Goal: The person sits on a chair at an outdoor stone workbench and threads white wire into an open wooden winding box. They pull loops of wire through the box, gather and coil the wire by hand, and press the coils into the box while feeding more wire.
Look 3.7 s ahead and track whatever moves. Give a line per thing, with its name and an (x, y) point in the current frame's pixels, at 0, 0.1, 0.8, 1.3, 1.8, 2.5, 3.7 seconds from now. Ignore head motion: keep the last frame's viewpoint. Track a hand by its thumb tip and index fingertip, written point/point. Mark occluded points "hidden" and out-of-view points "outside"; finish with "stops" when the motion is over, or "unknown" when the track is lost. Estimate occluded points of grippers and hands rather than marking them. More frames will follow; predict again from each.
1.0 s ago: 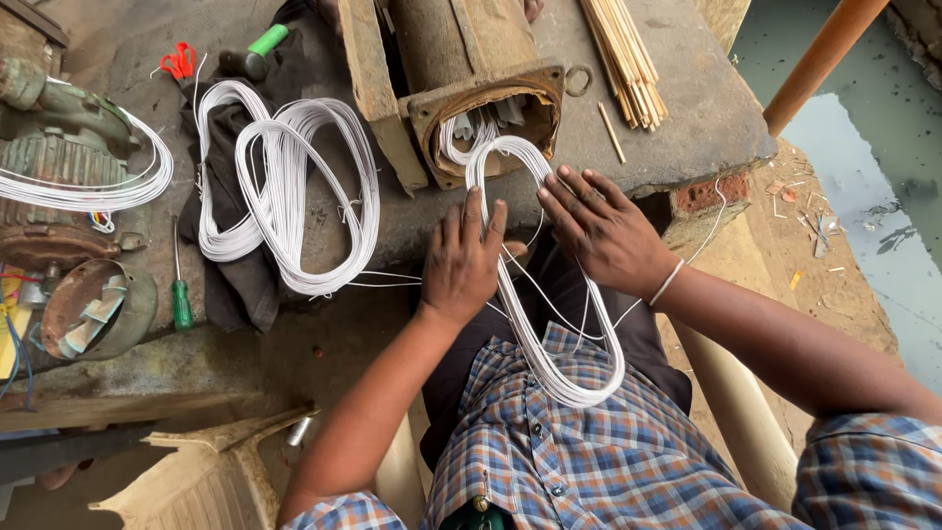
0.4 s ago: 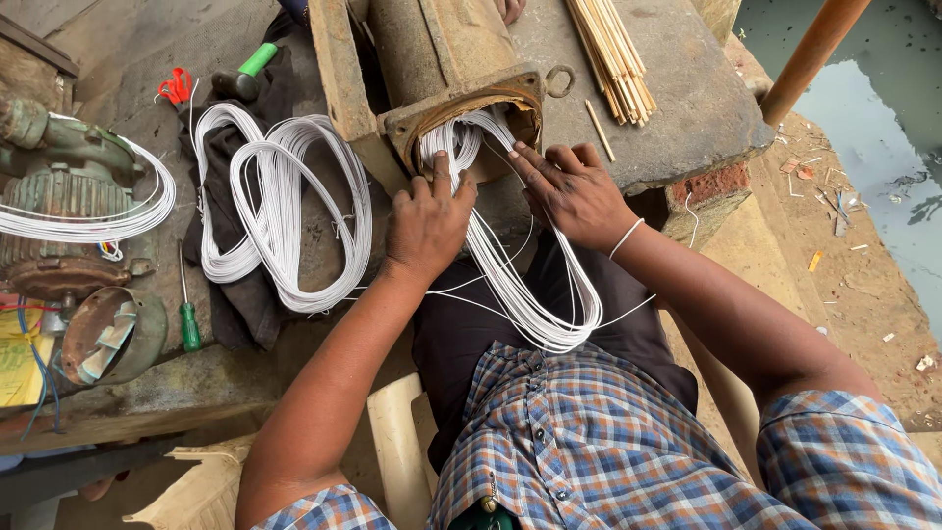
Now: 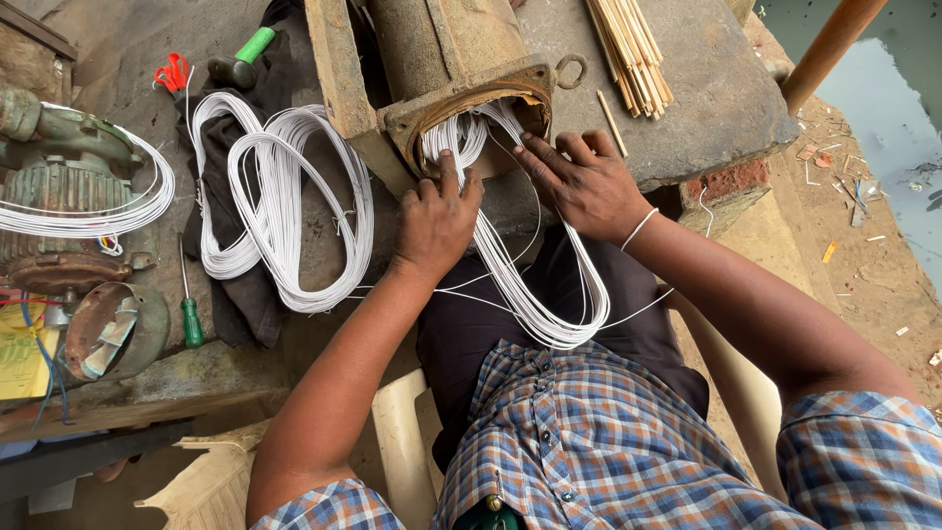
white wire coil: (527, 236) (525, 231) (527, 238) (531, 235) (527, 224) (525, 225) (509, 200)
left hand: (461, 189)/(465, 165) (460, 190)/(460, 165) (484, 211)/(458, 179) (471, 211)/(462, 186) (463, 203)/(453, 178) (467, 210)/(450, 183) (463, 200)/(461, 189)
right hand: (537, 187)/(518, 141) (536, 183)/(517, 143) (546, 207)/(516, 168) (545, 210)/(530, 166) (543, 200)/(533, 176) (540, 207)/(529, 179) (533, 180)/(534, 167)

